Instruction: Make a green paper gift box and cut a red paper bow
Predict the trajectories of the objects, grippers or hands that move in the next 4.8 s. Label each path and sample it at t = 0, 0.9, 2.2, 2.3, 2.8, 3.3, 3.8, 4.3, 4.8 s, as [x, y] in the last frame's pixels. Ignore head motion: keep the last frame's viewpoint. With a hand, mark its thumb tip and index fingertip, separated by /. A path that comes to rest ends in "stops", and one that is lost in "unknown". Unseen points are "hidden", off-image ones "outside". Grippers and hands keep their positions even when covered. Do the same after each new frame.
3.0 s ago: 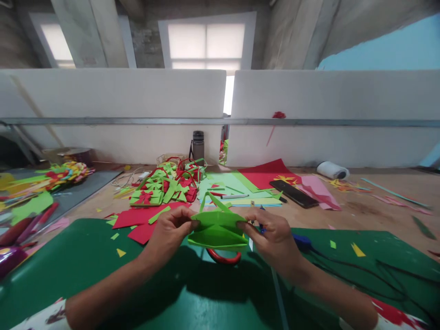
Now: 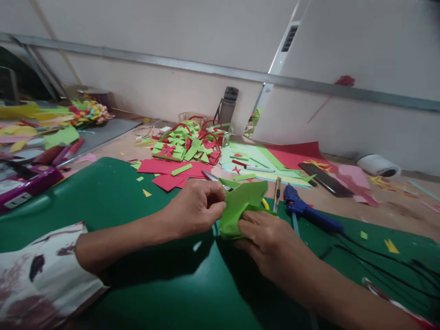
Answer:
green paper gift box: [242, 210] [274, 227] [251, 212] [251, 213] [250, 214] [251, 214] [248, 214] [247, 213] [247, 210]
scissors with yellow and red handles: [232, 190] [237, 188] [237, 179] stops
left hand: [222, 204]/[222, 212] [242, 203]/[236, 210] [227, 232]/[242, 223] [229, 230]/[248, 217] [228, 229]/[234, 236] [225, 230]/[232, 235] [227, 224]/[216, 229] [228, 217]/[218, 222] [230, 212]/[226, 212]
right hand: [240, 237]/[239, 245] [257, 249]/[253, 259] [259, 248]/[244, 250] [259, 249]/[247, 254] [251, 241]/[238, 246] [245, 234]/[240, 235] [292, 205]/[284, 211] [273, 230]/[260, 213] [278, 228]/[260, 222]

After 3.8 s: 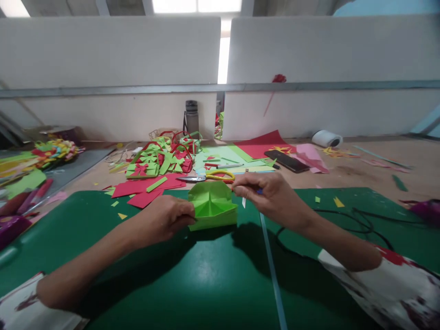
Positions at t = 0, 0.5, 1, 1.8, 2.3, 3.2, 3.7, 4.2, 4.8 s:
left hand: [194, 220]/[186, 228] [195, 215]/[188, 221] [196, 209]/[195, 211] [227, 232]/[220, 236] [219, 223]/[211, 227] [214, 219]/[212, 227] [212, 224]/[214, 230] [218, 235]/[213, 243] [214, 241]/[205, 250]
right hand: [236, 189]/[233, 196] [237, 215]/[226, 204] [240, 212]/[225, 211] [239, 228]/[235, 235] [234, 225]/[235, 231] [233, 222]/[226, 220] [232, 222]/[231, 228] [224, 215]/[236, 226] [229, 214]/[239, 226]

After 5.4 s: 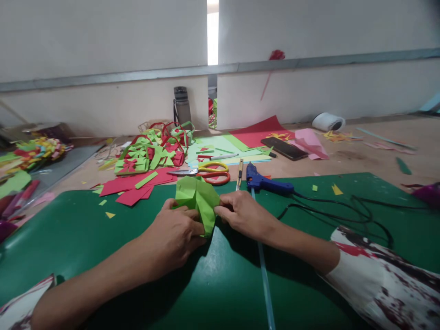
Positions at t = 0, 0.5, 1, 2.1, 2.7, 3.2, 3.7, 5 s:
left hand: [202, 237]/[193, 248] [207, 234]/[200, 245] [212, 237]/[199, 242] [208, 225]/[201, 241] [201, 224]/[204, 225] [200, 228]/[200, 230] [199, 227]/[203, 228] [195, 224]/[208, 196]
right hand: [219, 209]/[230, 219] [221, 216]/[225, 223] [221, 225]/[218, 231] [214, 225]/[219, 227] [212, 222]/[218, 227] [216, 226]/[218, 227] [214, 223]/[220, 226] [215, 219]/[214, 225]

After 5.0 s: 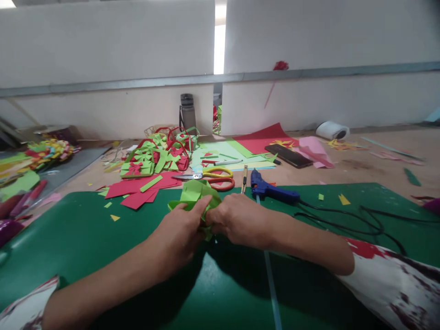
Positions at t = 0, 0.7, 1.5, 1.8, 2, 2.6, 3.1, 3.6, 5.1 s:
left hand: [200, 230]/[213, 202] [205, 230]/[209, 238] [204, 228]/[207, 236] [204, 227]/[206, 237] [203, 226]/[207, 234] [203, 227]/[204, 234] [206, 229]/[206, 237] [188, 224]/[192, 227] [174, 201]/[170, 197]
right hand: [220, 226]/[219, 232] [217, 231]/[221, 241] [225, 229]/[220, 239] [228, 228]/[221, 237] [222, 226]/[220, 237] [227, 223]/[216, 231] [223, 224]/[216, 229] [229, 220]/[224, 227] [220, 223]/[223, 231]

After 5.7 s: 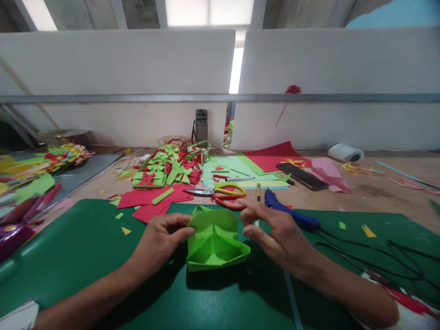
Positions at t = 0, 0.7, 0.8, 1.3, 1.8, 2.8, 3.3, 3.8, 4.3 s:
green paper gift box: [215, 240] [230, 243] [231, 241] [237, 242] [236, 244] [231, 246] [233, 248] [228, 239] [233, 246]
left hand: [197, 228]/[198, 223] [213, 225]/[221, 212] [216, 222]/[226, 217] [219, 223]/[224, 222] [220, 223]/[220, 227] [224, 226]/[227, 228] [225, 232]/[226, 223] [216, 216]/[220, 218] [220, 221]/[227, 223]
right hand: [242, 226]/[233, 201] [233, 222]/[234, 227] [234, 220]/[237, 226] [230, 221]/[229, 223] [237, 210]/[230, 203] [238, 236]/[220, 227] [238, 236]/[223, 228] [231, 239]/[229, 222] [229, 227]/[232, 233]

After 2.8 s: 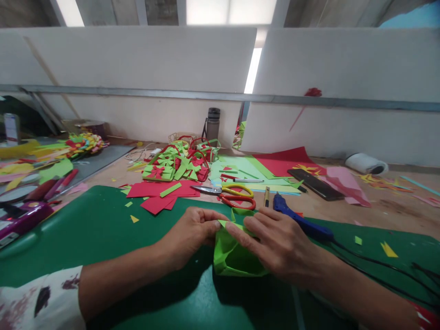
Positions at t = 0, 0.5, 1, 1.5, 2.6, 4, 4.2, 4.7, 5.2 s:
green paper gift box: [238, 247] [240, 249] [235, 239] [240, 246] [244, 251] [241, 250] [240, 252] [237, 243] [243, 238]
left hand: [232, 225]/[234, 227] [233, 232]/[234, 223] [225, 215]/[228, 217] [228, 219]/[235, 223] [228, 228]/[233, 234] [226, 228]/[231, 236] [225, 230]/[231, 239] [225, 223]/[231, 220] [236, 229]/[256, 217]
right hand: [246, 237]/[227, 226] [246, 237]/[231, 227] [240, 238]/[237, 222] [237, 227]/[239, 234] [239, 222]/[245, 241] [241, 224]/[241, 239] [240, 226]/[241, 242] [248, 221]/[246, 236] [251, 222]/[241, 226]

